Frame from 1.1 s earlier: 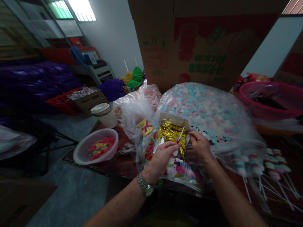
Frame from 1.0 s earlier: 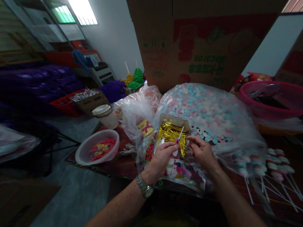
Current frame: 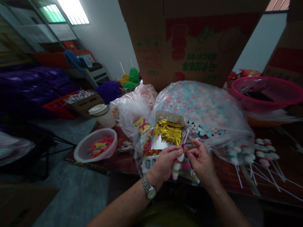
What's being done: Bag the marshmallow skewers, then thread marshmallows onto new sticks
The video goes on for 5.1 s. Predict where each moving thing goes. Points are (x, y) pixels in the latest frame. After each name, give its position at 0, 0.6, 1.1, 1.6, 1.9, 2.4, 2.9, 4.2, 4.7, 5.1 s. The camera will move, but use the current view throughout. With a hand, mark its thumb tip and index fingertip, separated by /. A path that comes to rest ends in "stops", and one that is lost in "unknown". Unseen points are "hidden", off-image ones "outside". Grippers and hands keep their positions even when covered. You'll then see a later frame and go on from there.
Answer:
bagged marshmallow skewer: (178, 163) (181, 161) (176, 177) (196, 147) (193, 149) (215, 167) hidden hidden hidden hidden
white and pink marshmallow skewer: hidden hidden hidden hidden hidden hidden hidden (256, 150) (273, 157) (221, 142)
clear printed candy wrapper: hidden hidden hidden hidden hidden hidden (190, 166) (218, 162) (209, 156) (202, 164)
gold twist tie: (187, 148) (184, 154) (186, 167) hidden hidden hidden hidden hidden hidden hidden
left hand: (184, 152)/(184, 151) (185, 159)/(188, 164) (188, 169)/(186, 171) (182, 146)/(180, 140) (185, 157)/(186, 170) (211, 197)/(203, 192) (190, 171)/(188, 162) (210, 162)/(209, 164) (199, 153)/(200, 156) (201, 167)/(199, 166)
right hand: (186, 152)/(188, 145) (184, 157)/(188, 165) (186, 171)/(180, 168) (191, 160)/(189, 165) (188, 157)/(190, 167) (209, 178)/(208, 173) (242, 174)/(240, 172) (262, 152)/(257, 161) (285, 174)/(284, 170) (210, 160)/(210, 165)

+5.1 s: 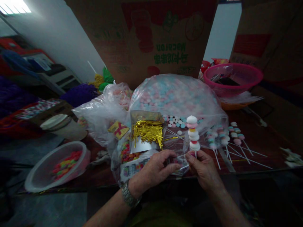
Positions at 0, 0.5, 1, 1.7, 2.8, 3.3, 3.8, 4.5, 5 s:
white and pink marshmallow skewer: (193, 134) (201, 150) (195, 163) (173, 167) (166, 169) (165, 169) (152, 172) (152, 183) (126, 167)
clear printed candy wrapper: (178, 161) (168, 155) (173, 162) (171, 167) (170, 168) (168, 168) (156, 169) (154, 182) (127, 165)
left hand: (177, 164)/(176, 163) (160, 160)/(166, 160) (167, 162)/(172, 161) (182, 182)/(177, 172) (173, 184)/(163, 169) unknown
right hand: (184, 155)/(186, 159) (221, 163)/(213, 154) (224, 164)/(209, 158) (200, 163)/(197, 163) (195, 172)/(196, 178) (182, 170)/(185, 175) (169, 161)/(168, 155) (158, 186)/(160, 192) (156, 135)/(158, 137)

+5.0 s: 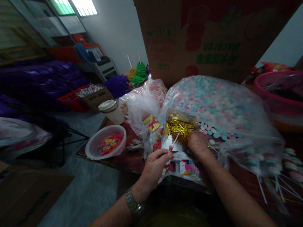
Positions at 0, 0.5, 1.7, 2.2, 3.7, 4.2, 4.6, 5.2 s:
white and pink marshmallow skewer: (167, 161) (174, 161) (190, 188) (208, 155) hidden hidden hidden hidden
clear printed candy wrapper: (167, 160) (174, 159) (191, 185) (208, 155) hidden hidden hidden hidden
clear printed candy wrapper: hidden hidden hidden hidden (180, 164) (182, 162) (212, 160) (231, 174)
gold twist tie: hidden (196, 134) (197, 170) hidden hidden hidden hidden hidden
left hand: (172, 154)/(172, 156) (180, 153)/(180, 154) (200, 174)/(198, 177) (200, 153)/(194, 146) (183, 163)/(183, 160) (184, 158)/(185, 157) (218, 162)/(218, 155) (222, 176)/(215, 175)
right hand: (189, 136)/(190, 138) (201, 136)/(199, 138) (200, 176)/(196, 177) (206, 168)/(201, 168) (237, 199)/(236, 199) (188, 175)/(189, 167) (217, 176)/(206, 157) (240, 179)/(237, 179)

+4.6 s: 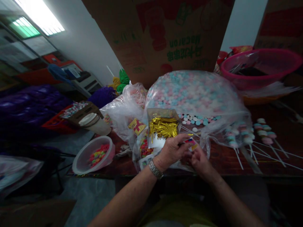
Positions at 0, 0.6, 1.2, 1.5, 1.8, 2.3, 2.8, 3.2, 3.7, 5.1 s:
blue, white and pink marshmallow skewer: (263, 132) (263, 132) (263, 132) (263, 132) (263, 130) (263, 132) (232, 153) (235, 154) (239, 158) (237, 167)
clear printed candy wrapper: (188, 146) (206, 154) (221, 164) (218, 161) (213, 150) (203, 146) (198, 148) (199, 149) (203, 152) hidden
left hand: (192, 146)/(193, 140) (199, 157)/(194, 158) (221, 168)/(220, 162) (216, 162)/(211, 161) (208, 151)/(205, 157) (197, 147)/(201, 146) (192, 150)/(197, 148) (194, 151)/(201, 148) (196, 153)/(201, 154) unknown
right hand: (191, 159)/(185, 144) (212, 156)/(211, 157) (225, 169)/(226, 176) (222, 160)/(223, 164) (260, 138)/(251, 147) (294, 145)/(287, 143) (279, 166)/(268, 161) (292, 166)/(278, 160) (302, 166)/(285, 162) outside/(285, 175)

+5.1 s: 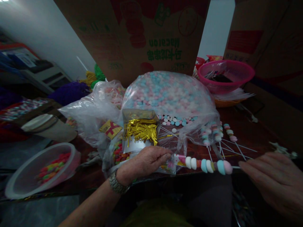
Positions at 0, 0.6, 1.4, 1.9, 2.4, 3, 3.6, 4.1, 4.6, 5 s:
blue, white and pink marshmallow skewer: (208, 166) (220, 150) (207, 169) (222, 142) (197, 140) (200, 147) (199, 154) (188, 159) (182, 160) (184, 163)
clear printed candy wrapper: hidden (173, 155) (174, 165) (171, 159) (173, 158) (164, 151) (172, 152) (174, 159) (174, 159) (177, 161)
right hand: (256, 175)/(239, 171) (263, 171)/(251, 162) (251, 175)/(236, 172) (209, 163)/(206, 164) (178, 156)/(178, 161) (214, 163)/(207, 155) (230, 163)/(215, 155) (215, 164)/(202, 160) (211, 164)/(202, 167) (209, 172)/(206, 178)

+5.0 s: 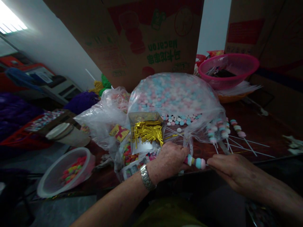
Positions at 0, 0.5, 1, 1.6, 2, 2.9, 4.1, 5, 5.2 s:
blue, white and pink marshmallow skewer: (188, 160) (183, 150) (182, 154) (180, 159) (182, 157) (182, 160) (183, 163) (187, 168) (184, 167)
clear printed candy wrapper: (184, 160) (180, 149) (180, 153) (181, 160) (184, 158) (183, 160) (185, 163) (189, 168) (185, 167)
left hand: (189, 166)/(184, 157) (188, 168)/(188, 141) (178, 155)/(175, 151) (186, 166)/(178, 159) (193, 177)/(188, 156) (181, 163)/(182, 151) (192, 168)/(195, 165) (191, 168)/(193, 169) (191, 161)/(193, 163)
right hand: (216, 168)/(213, 175) (206, 160)/(199, 160) (204, 161)/(199, 166) (202, 164)/(201, 171) (199, 158)/(200, 163) (202, 161)/(205, 169) (200, 163)/(204, 170) (196, 163)/(198, 170) (199, 158)/(195, 160)

